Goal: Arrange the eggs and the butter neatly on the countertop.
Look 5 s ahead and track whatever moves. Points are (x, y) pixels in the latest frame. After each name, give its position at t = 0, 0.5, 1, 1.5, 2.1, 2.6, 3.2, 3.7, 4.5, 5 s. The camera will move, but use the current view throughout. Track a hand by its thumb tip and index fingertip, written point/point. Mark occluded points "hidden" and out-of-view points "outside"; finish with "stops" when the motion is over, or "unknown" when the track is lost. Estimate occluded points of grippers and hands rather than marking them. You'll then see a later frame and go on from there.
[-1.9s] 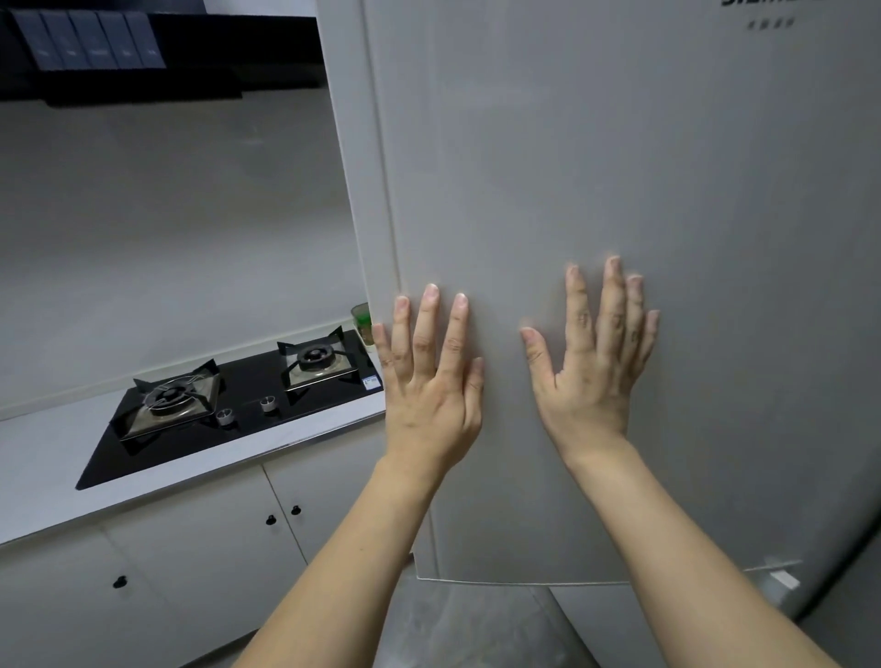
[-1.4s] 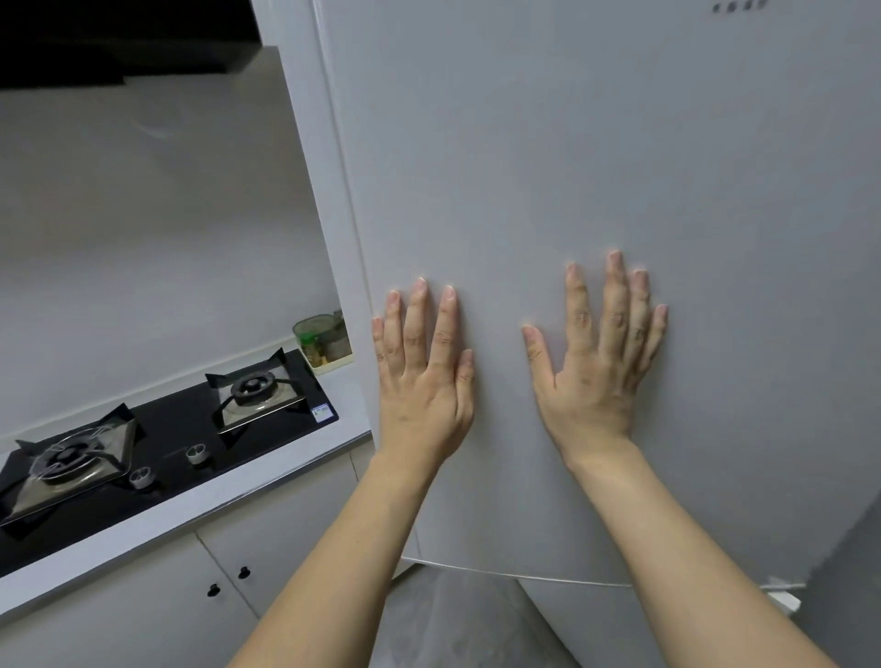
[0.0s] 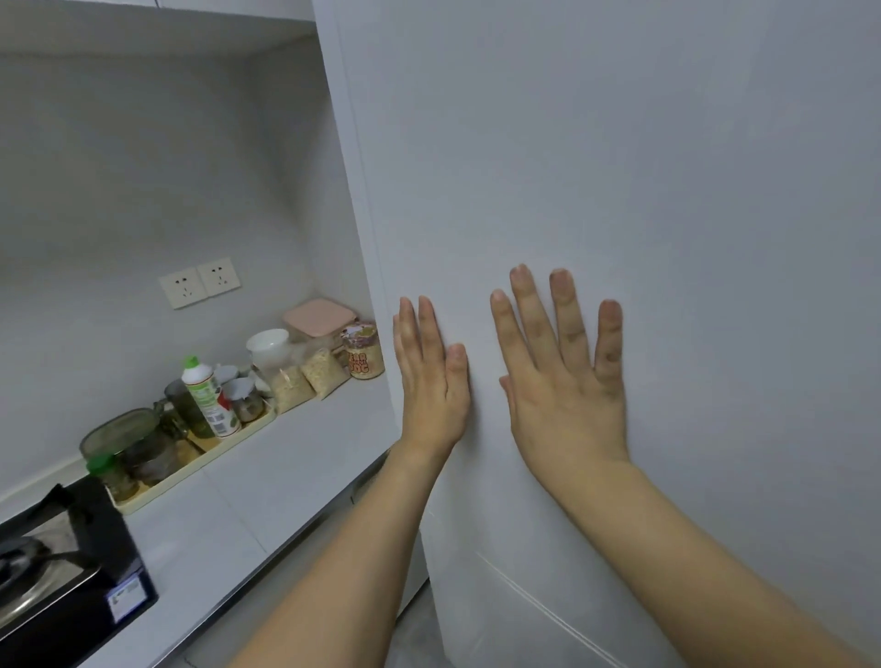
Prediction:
white refrigerator door: (619, 303) (585, 312) (537, 360) (537, 360) (537, 360) hidden hidden hidden hidden hidden
left hand: (452, 340)/(419, 298) (452, 335)/(421, 298) (415, 357)/(391, 314) (250, 462)/(206, 412) outside unknown
right hand: (520, 369)/(510, 285) (512, 362)/(505, 284) (473, 375)/(470, 294) (340, 466)/(331, 374) outside unknown

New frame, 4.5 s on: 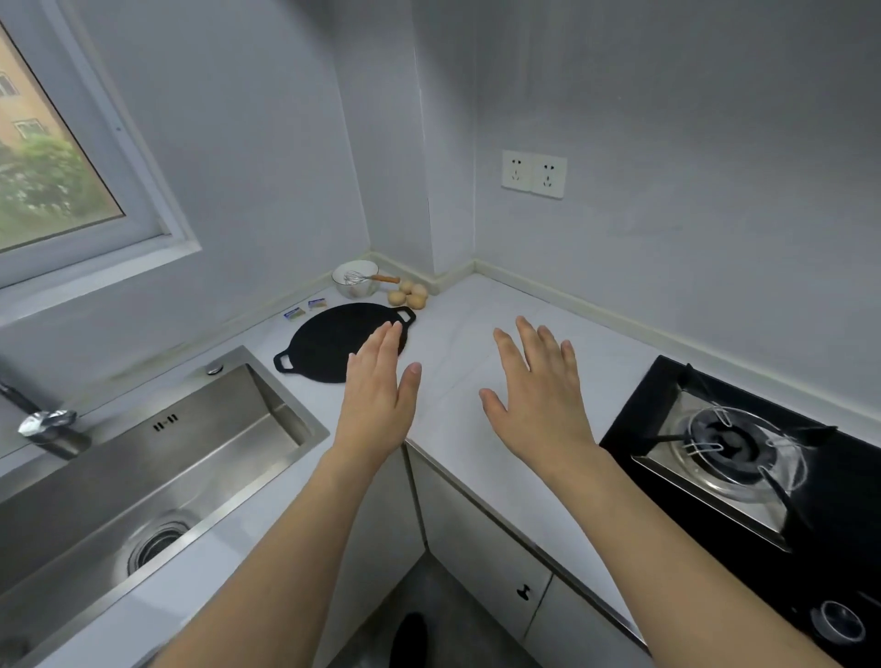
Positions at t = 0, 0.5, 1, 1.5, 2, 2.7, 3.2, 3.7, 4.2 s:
brown egg: (396, 298) (396, 298) (396, 298) (396, 298) (396, 298) (396, 299) (398, 300) (396, 300) (427, 311)
brown egg: (416, 302) (416, 302) (416, 302) (416, 302) (416, 302) (413, 301) (416, 305) (423, 302) (468, 314)
left hand: (411, 362)/(396, 322) (372, 285)/(364, 257) (375, 276)/(369, 261) (377, 275)/(371, 265) (382, 292)/(374, 285) (398, 296)/(390, 292) (399, 298)/(392, 294) (400, 298)/(392, 296) (434, 308)/(425, 307)
right hand: (485, 381)/(501, 321) (420, 290)/(435, 250) (419, 270)/(432, 243) (419, 274)/(430, 256) (412, 286)/(420, 277) (407, 301)/(413, 295) (413, 306)/(416, 298) (418, 303)/(421, 296) (460, 312)/(468, 305)

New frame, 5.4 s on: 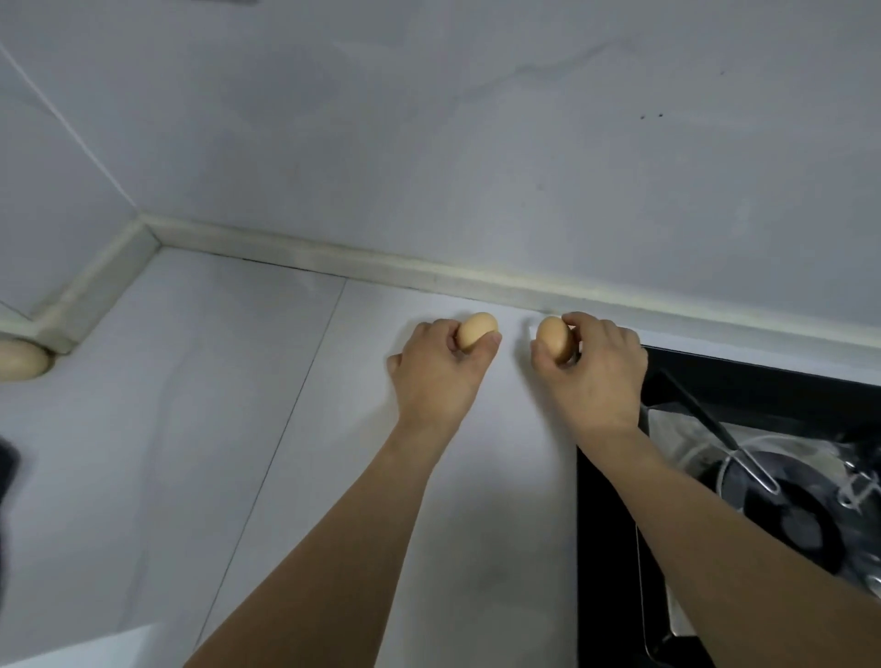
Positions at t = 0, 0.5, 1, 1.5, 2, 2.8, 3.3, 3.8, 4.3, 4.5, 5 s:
brown egg: (476, 331) (495, 316) (507, 310) (524, 309) (530, 313) stops
brown egg: (555, 337) (562, 322) (561, 322) (560, 320) (558, 322) (561, 321) stops
left hand: (493, 330)/(472, 345) (512, 310)/(489, 329) (524, 304)/(502, 320) (546, 305)/(519, 311) (537, 297)/(521, 310) (525, 288)/(515, 308) (394, 305)/(400, 318) (18, 398)/(50, 390) outside outside outside
right hand: (541, 340)/(564, 323) (552, 319)/(572, 303) (551, 316)/(573, 302) (567, 309)/(577, 308) (581, 314)/(578, 316) (579, 312)/(581, 307) (488, 326)/(502, 290) (132, 395)/(164, 341) outside outside outside/(1, 356)

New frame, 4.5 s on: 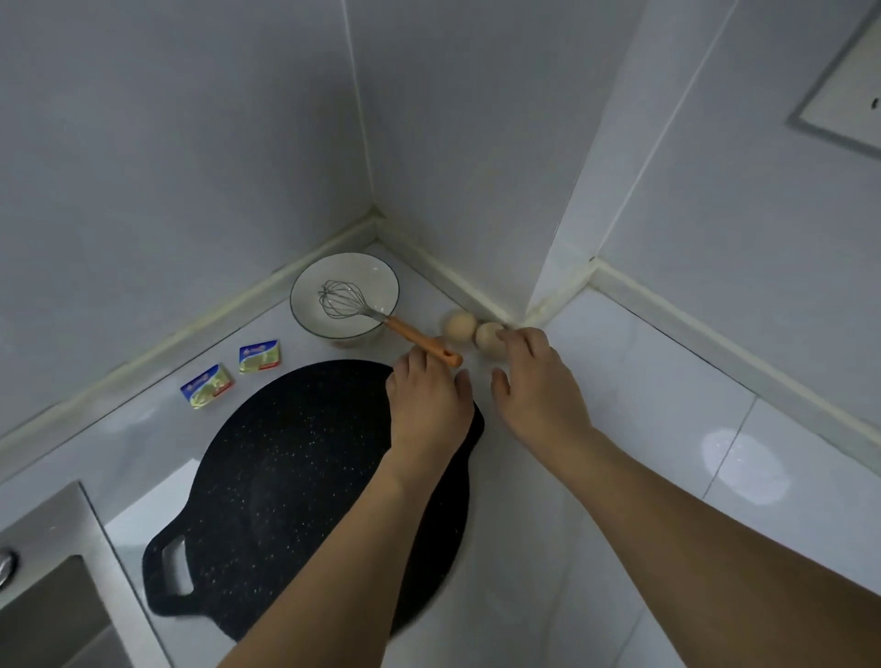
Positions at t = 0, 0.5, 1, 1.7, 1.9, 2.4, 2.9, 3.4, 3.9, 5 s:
brown egg: (460, 326) (462, 323) (460, 326) (542, 382) (619, 422) (841, 564) outside outside outside outside
pale brown egg: (491, 339) (483, 335) (488, 349) (610, 424) (714, 482) outside outside outside outside outside
left hand: (458, 377)/(439, 354) (464, 337)/(447, 318) (451, 350)/(445, 324) (543, 397)/(531, 362) (623, 440)/(603, 399) (856, 574)/(836, 556) outside outside outside outside
right hand: (497, 369)/(500, 333) (483, 349)/(491, 336) (484, 359)/(491, 341) (609, 441)/(619, 407) (715, 502)/(721, 467) outside outside outside outside outside

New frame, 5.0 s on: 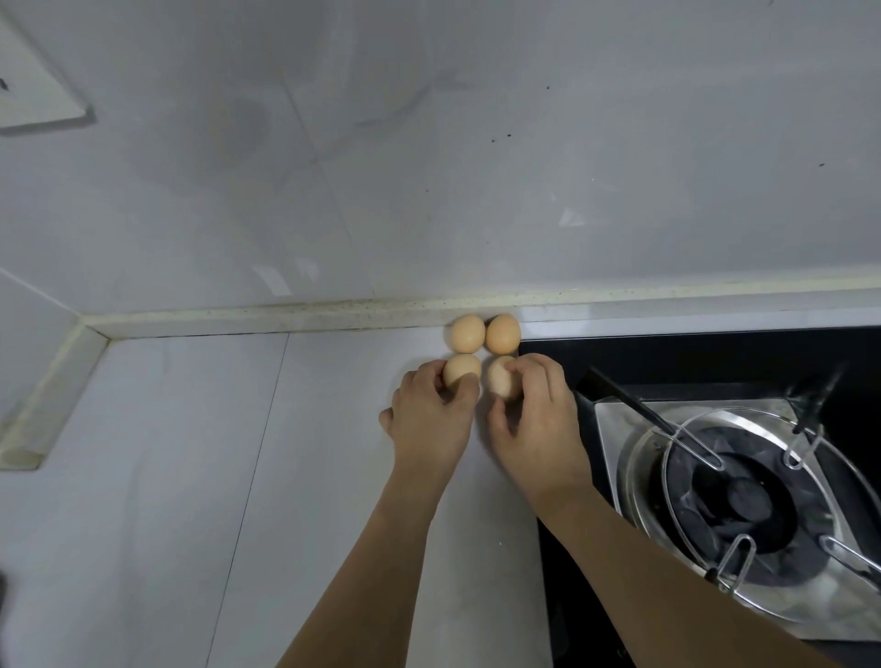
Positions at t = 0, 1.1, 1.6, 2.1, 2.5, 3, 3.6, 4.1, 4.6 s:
left hand: (464, 371)/(455, 373) (468, 371)/(459, 367) (458, 367)/(449, 364) (342, 405)/(340, 388) (53, 538)/(72, 496) outside outside outside outside
right hand: (497, 401)/(505, 369) (494, 401)/(504, 366) (495, 412)/(518, 358) (476, 455)/(480, 376) (235, 556)/(224, 458) outside outside outside outside

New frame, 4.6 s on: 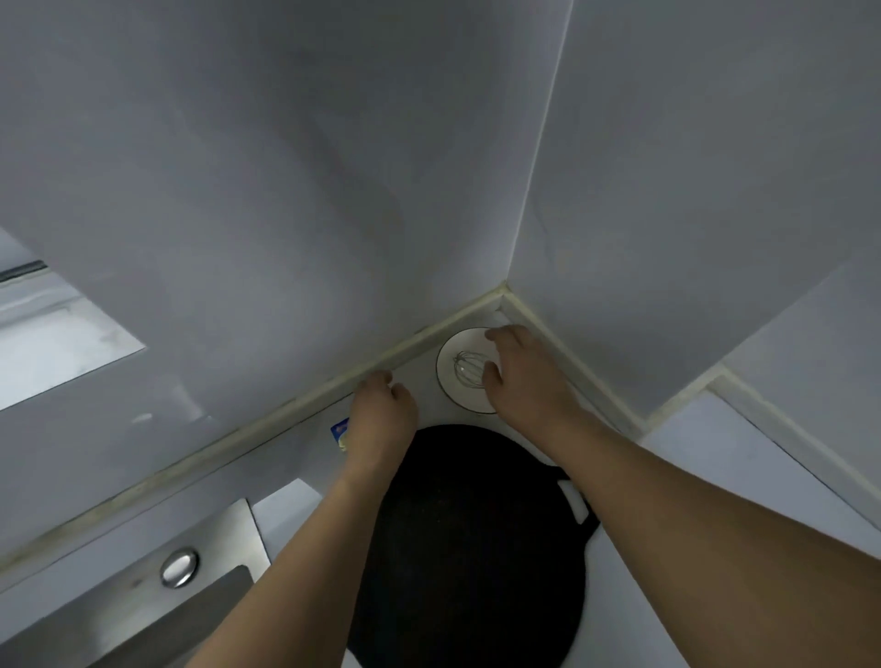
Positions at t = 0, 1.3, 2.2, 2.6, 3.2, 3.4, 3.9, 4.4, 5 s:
blue and gold butter packet: (341, 434) (443, 511) outside outside outside outside outside outside hidden
blue and gold butter packet: hidden (501, 528) outside outside outside outside outside outside hidden
left hand: (391, 387)/(389, 381) (441, 527)/(430, 488) outside outside outside outside outside outside (503, 525)/(480, 489)
right hand: (488, 363)/(489, 331) (503, 547)/(494, 489) outside outside outside outside outside outside (716, 525)/(687, 472)

